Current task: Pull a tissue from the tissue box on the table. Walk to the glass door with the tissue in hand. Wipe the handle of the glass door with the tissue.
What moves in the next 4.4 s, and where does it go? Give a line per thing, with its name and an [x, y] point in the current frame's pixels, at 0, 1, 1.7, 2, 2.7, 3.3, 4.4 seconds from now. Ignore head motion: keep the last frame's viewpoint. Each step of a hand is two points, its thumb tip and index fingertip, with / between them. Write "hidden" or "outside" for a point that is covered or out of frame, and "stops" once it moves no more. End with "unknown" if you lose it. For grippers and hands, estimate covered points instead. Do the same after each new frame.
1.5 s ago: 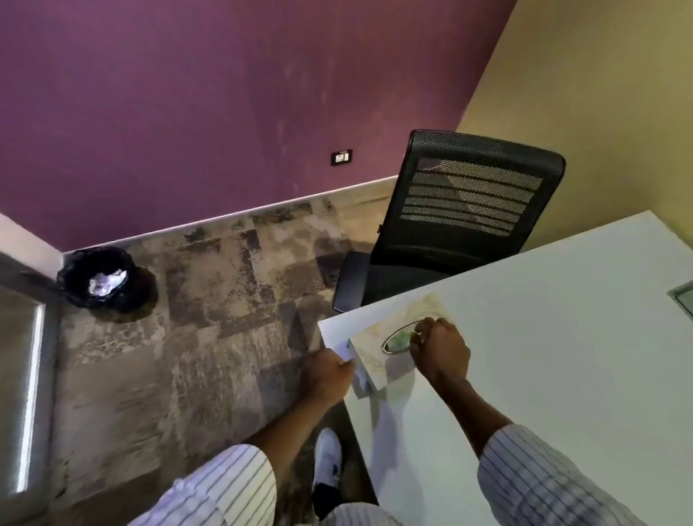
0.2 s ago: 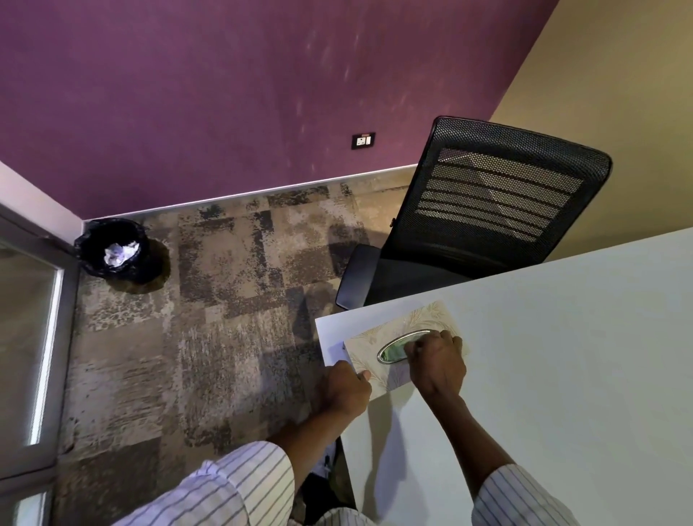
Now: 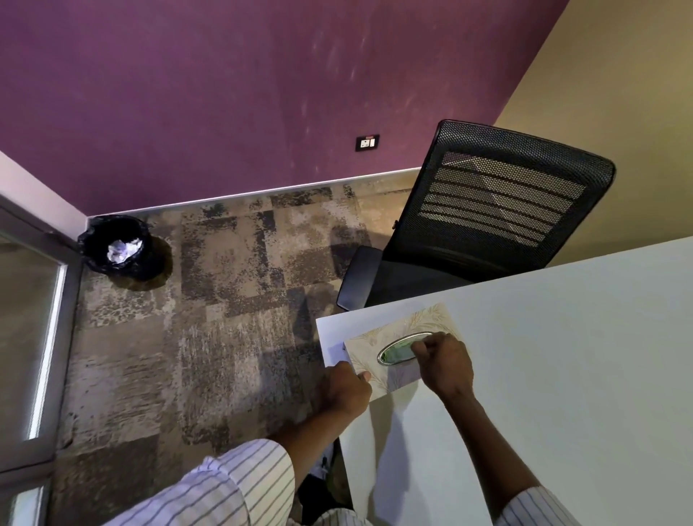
white tissue: hidden [238, 360] outside outside outside outside outside
left hand: [366, 371]/[349, 377] [186, 349]/[238, 344] outside outside outside outside unknown
right hand: [419, 345]/[422, 362] [264, 332]/[251, 341] outside outside outside outside outside

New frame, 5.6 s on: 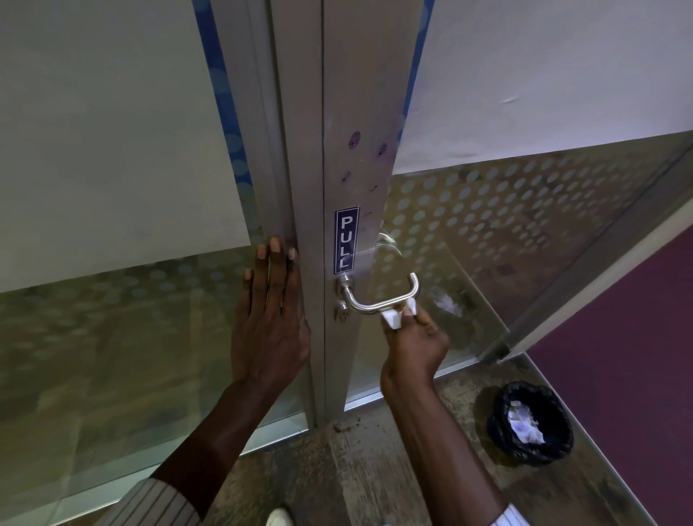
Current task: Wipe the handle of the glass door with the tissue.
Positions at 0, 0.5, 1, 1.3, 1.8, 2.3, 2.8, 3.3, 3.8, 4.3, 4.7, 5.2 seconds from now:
white tissue: [397, 314] [379, 300] [397, 293] [412, 279] [355, 314] [419, 282] [358, 288] [397, 288] [406, 298] [359, 315] [411, 281] [396, 291]
right hand: [400, 312]/[402, 296] [392, 362]/[378, 302] [408, 352]/[402, 295] [414, 289]/[414, 272] [362, 329]/[354, 313] [420, 309]/[419, 281] [370, 336]/[355, 296] [413, 344]/[395, 292] [415, 300]/[407, 286] [366, 328]/[357, 309] [418, 289]/[409, 273] [412, 291]/[397, 283]

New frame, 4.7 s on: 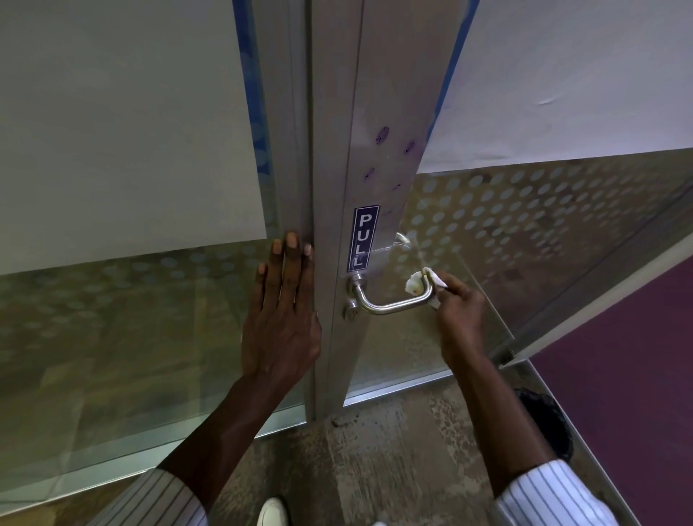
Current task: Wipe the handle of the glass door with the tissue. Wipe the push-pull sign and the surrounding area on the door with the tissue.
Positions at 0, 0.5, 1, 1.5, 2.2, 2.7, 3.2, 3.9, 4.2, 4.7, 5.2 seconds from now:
white tissue: [424, 283] [410, 293] [391, 305] [371, 343] [362, 341] [374, 333] [432, 230] [374, 178] [373, 148] [375, 160] [380, 119]
left hand: [305, 307]/[294, 243] [306, 309]/[293, 244] [337, 321]/[302, 259] [366, 336]/[369, 333] [349, 329]/[358, 331] [355, 333]/[352, 322] [345, 285]/[333, 241] [338, 270]/[309, 212] [340, 268]/[310, 213] [340, 269]/[310, 216] [334, 273]/[301, 220]
right hand: [431, 292]/[423, 275] [426, 294]/[411, 285] [410, 310]/[396, 289] [387, 322]/[376, 311] [377, 363]/[369, 347] [364, 332]/[368, 319] [423, 228]/[431, 228] [385, 191]/[387, 175] [387, 162]/[384, 143] [384, 174]/[382, 152] [394, 134]/[395, 110]

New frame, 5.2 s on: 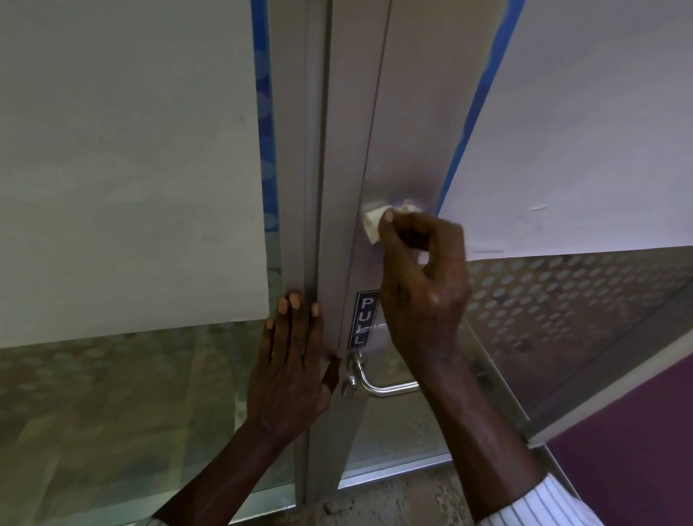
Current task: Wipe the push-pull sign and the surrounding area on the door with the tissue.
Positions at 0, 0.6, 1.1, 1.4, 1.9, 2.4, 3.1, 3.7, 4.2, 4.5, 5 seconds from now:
white tissue: [383, 219] [375, 255] [378, 230] [381, 254] [372, 273] [367, 301] [384, 277] [378, 312] [376, 340] [402, 241] [364, 345]
right hand: [397, 233]/[397, 212] [384, 268]/[382, 248] [388, 244]/[387, 222] [395, 262]/[396, 249] [381, 285]/[384, 269] [379, 313]/[376, 299] [386, 289]/[390, 283] [379, 318]/[380, 317] [374, 343]/[378, 340] [403, 251]/[412, 245] [368, 349]/[369, 348]

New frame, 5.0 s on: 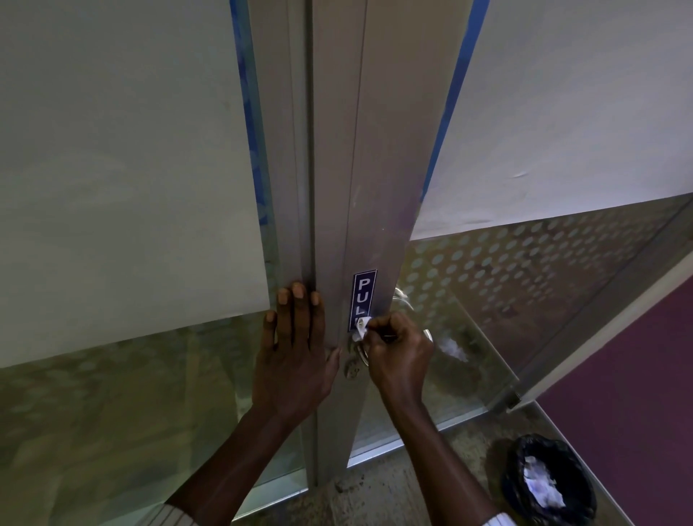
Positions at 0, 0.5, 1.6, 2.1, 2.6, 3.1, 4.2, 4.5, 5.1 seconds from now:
white tissue: [363, 326] [377, 315] [369, 334] [368, 253] [377, 197] [363, 310] [372, 325] [374, 224] [361, 278]
right hand: [367, 331]/[368, 329] [377, 318]/[378, 316] [382, 336]/[375, 331] [383, 260]/[381, 258] [387, 205]/[391, 203] [375, 322]/[372, 318] [379, 329]/[375, 327] [385, 229]/[387, 225] [369, 282]/[368, 279]

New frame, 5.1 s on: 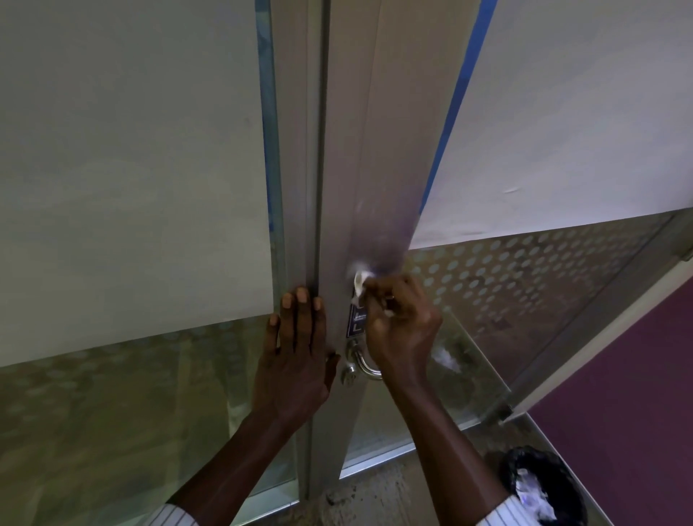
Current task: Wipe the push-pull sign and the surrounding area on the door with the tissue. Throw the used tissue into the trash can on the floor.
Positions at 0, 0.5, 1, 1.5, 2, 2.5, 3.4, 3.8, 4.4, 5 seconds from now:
white tissue: [362, 284] [356, 274] [395, 170] [363, 294] [357, 279] [380, 234] [380, 335] [435, 455] outside outside
left hand: [329, 348]/[308, 294] [329, 348]/[306, 295] [328, 348]/[305, 295] [330, 348]/[306, 295] [326, 349]/[306, 293] [323, 351]/[305, 293] [340, 373]/[309, 305] [421, 452]/[414, 430] outside outside
right hand: [369, 288]/[368, 286] [376, 285]/[365, 287] [416, 184]/[411, 183] [380, 309]/[371, 304] [381, 297]/[369, 291] [394, 241]/[391, 236] [377, 345]/[379, 329] [441, 455]/[431, 443] outside outside

